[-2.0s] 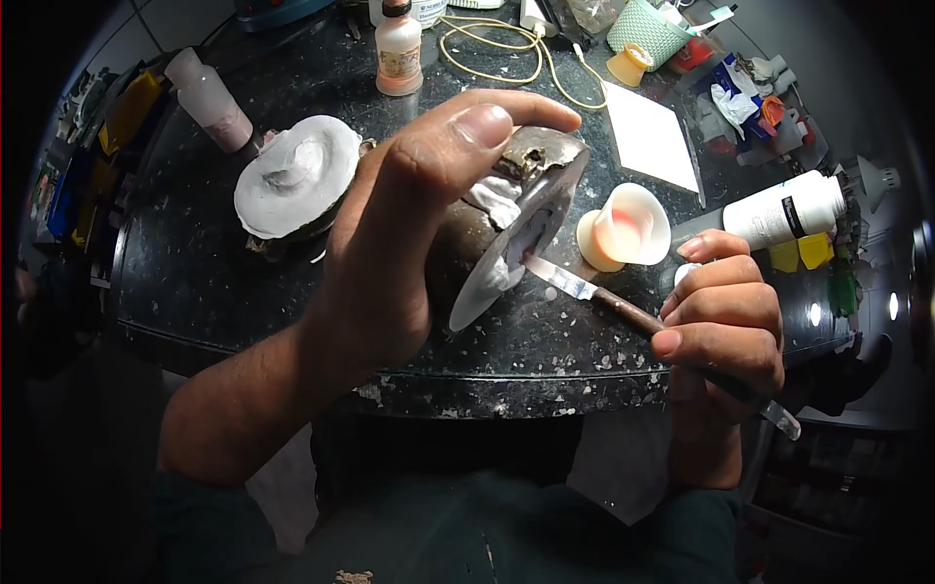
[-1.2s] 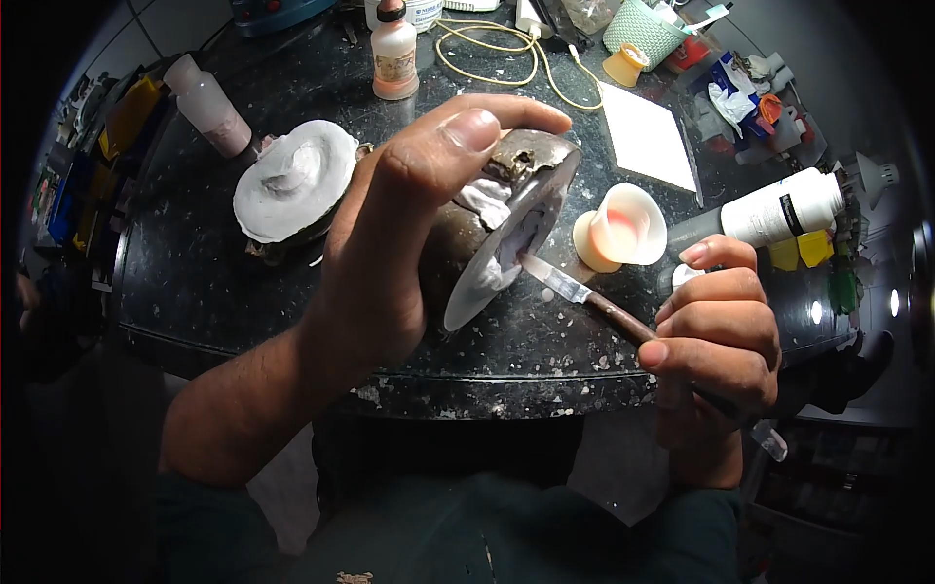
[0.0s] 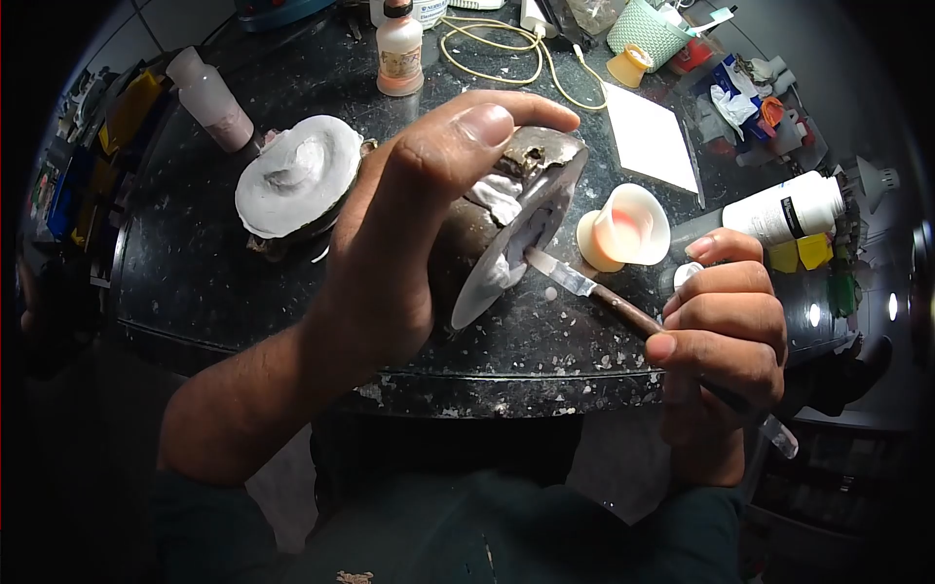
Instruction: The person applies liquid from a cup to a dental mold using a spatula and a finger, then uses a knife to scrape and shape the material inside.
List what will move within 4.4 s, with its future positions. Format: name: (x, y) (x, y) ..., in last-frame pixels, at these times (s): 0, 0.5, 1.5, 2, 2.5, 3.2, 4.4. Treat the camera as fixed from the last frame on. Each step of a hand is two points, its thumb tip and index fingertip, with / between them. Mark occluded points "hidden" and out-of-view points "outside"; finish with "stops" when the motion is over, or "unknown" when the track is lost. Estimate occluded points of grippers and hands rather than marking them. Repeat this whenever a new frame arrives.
double-ended wax knife spatula with wooden handle: (675, 342) (680, 342) (672, 340) (683, 331) (667, 344) (669, 341) (705, 230)
left hand: (460, 111)/(549, 135) (456, 118)/(547, 126) (449, 110)/(545, 116) (447, 98)/(542, 114) (450, 103)/(538, 118) (460, 120)/(538, 110) (455, 82)/(538, 112)
right hand: (641, 362)/(657, 344) (649, 359)/(662, 343) (633, 345)/(649, 339) (657, 344)/(667, 323) (632, 349)/(653, 343) (640, 353)/(658, 341) (712, 229)/(707, 222)

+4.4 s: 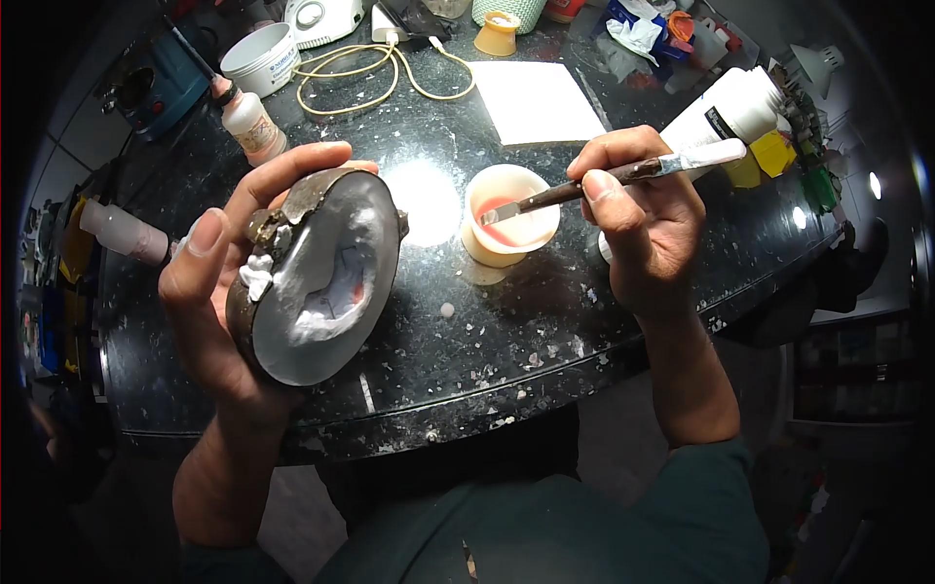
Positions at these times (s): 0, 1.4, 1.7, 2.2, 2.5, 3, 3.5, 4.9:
metal dental flask with plaster mold cavity: (317, 276) (303, 289) (309, 286) (313, 279) (318, 274) (321, 280) (314, 304) (286, 332)
double-ended wax knife spatula with wooden handle: (584, 187) (536, 343) (561, 333) (772, 293) (692, 266) (675, 272) stops
left hand: (192, 207)/(334, 151) (182, 220)/(327, 163) (182, 212)/(326, 160) (198, 206)/(335, 160) (191, 198)/(329, 147) (192, 202)/(337, 149) (200, 240)/(284, 135) (228, 315)/(261, 206)
right hand: (592, 183)/(586, 177) (517, 360)/(523, 361) (531, 348)/(539, 349) (815, 241)/(777, 241) (667, 243)/(685, 243) (654, 268)/(638, 244) (504, 412)/(485, 321) (422, 395)/(400, 316)

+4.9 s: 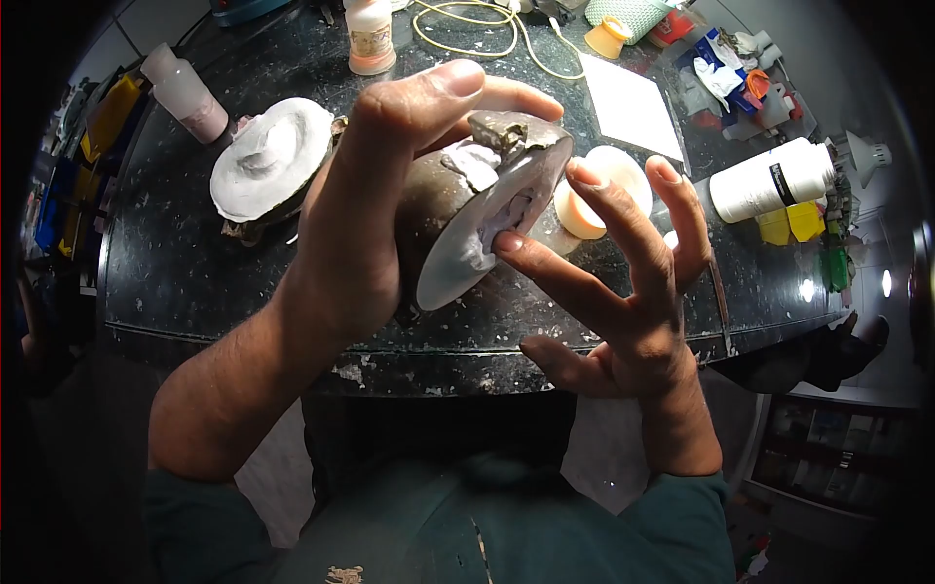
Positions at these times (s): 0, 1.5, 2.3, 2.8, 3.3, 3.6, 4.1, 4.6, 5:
metal dental flask with plaster mold cavity: (484, 207) (488, 196) (456, 177) (465, 186) (464, 178) (461, 176) (470, 182) (476, 188) (463, 178)
double-ended wax knife spatula with wooden handle: (716, 289) (778, 298) (703, 195) (699, 204) (707, 213) (693, 225) (705, 229) (692, 217) (699, 238)
left hand: (408, 166)/(511, 75) (511, 200)/(535, 36) (443, 149)/(491, 52) (442, 67)/(509, 86) (415, 68)/(493, 73) (403, 54)/(499, 70) (407, 65)/(527, 76) (436, 66)/(523, 87) (491, 214)/(480, 36)
right hand: (516, 334)/(517, 250) (745, 307)/(747, 252) (587, 191)/(623, 153) (564, 200)/(600, 163) (620, 213)/(649, 157) (604, 223)/(621, 176) (624, 246)/(634, 188) (613, 235)/(607, 197) (627, 239)/(655, 181)

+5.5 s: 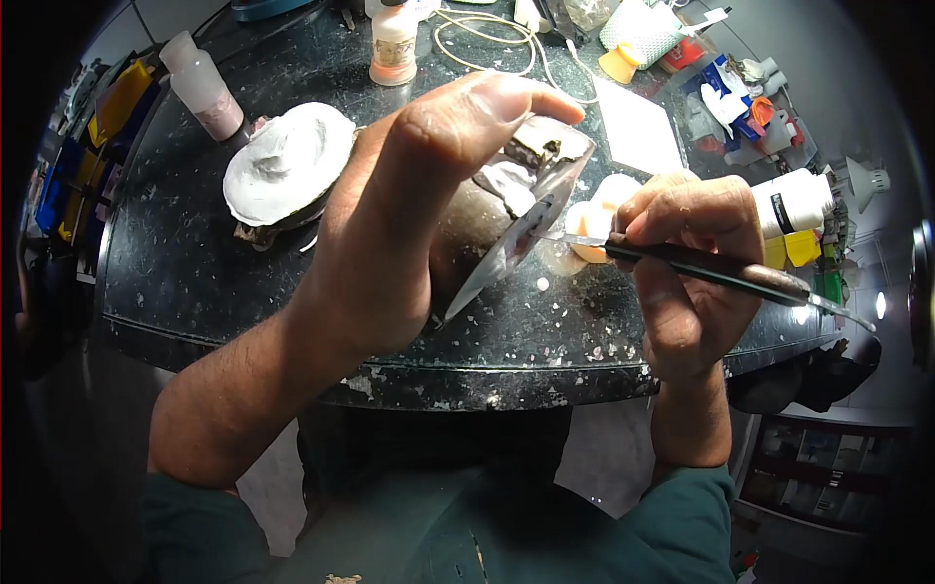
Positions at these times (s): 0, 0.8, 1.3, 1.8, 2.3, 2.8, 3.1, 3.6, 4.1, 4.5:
metal dental flask with plaster mold cavity: (505, 212) (502, 208) (503, 211) (495, 202) (485, 201) (490, 208) stops
double-ended wax knife spatula with wooden handle: (709, 266) (710, 249) (701, 212) (697, 272) (680, 310) (687, 303) stops
left hand: (499, 101)/(550, 117) (492, 96)/(549, 110) (497, 105)/(546, 115) (453, 111)/(527, 76) (403, 46)/(523, 86) (450, 152)/(513, 51) (511, 210)/(529, 84) (496, 184)/(529, 76) (512, 204)/(528, 84) (511, 206)/(524, 79)
right hand: (615, 263)/(654, 214) (629, 250)/(638, 214) (628, 244)/(619, 195) (621, 270)/(639, 225) (604, 317)/(640, 262) (617, 287)/(635, 256) stops

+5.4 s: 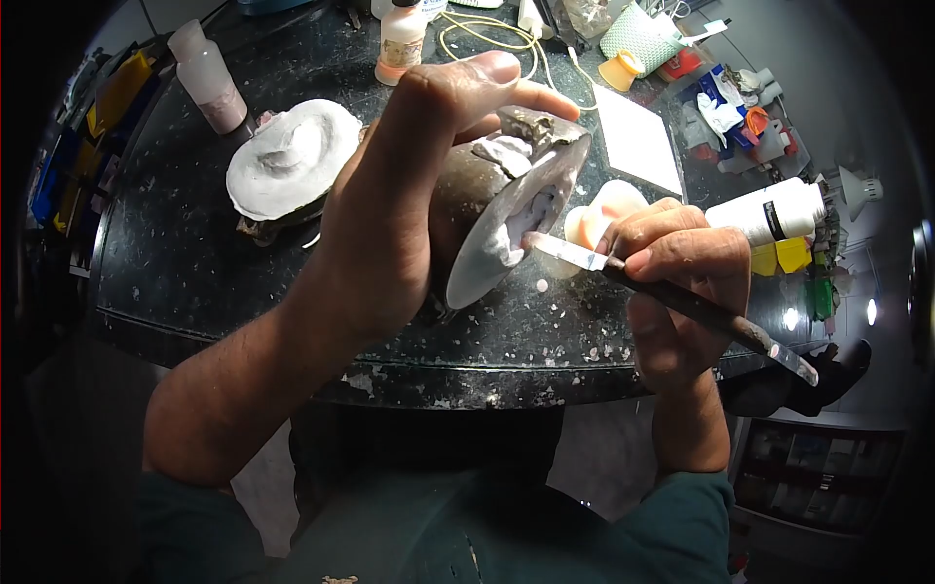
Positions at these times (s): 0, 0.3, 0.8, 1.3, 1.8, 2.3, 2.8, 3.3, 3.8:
left hand: (510, 184)/(536, 65) (520, 190)/(536, 63) (513, 186)/(545, 78) (516, 179)/(534, 62) (520, 194)/(543, 79) (529, 197)/(560, 89) (507, 99)/(559, 97) (512, 89)/(549, 103) (480, 83)/(535, 95)
right hand: (618, 292)/(642, 258) (622, 291)/(646, 257) (620, 291)/(639, 261) (626, 290)/(648, 257) (620, 291)/(643, 260) (622, 288)/(645, 253) (613, 267)/(630, 242) (614, 277)/(639, 246) (623, 289)/(652, 257)

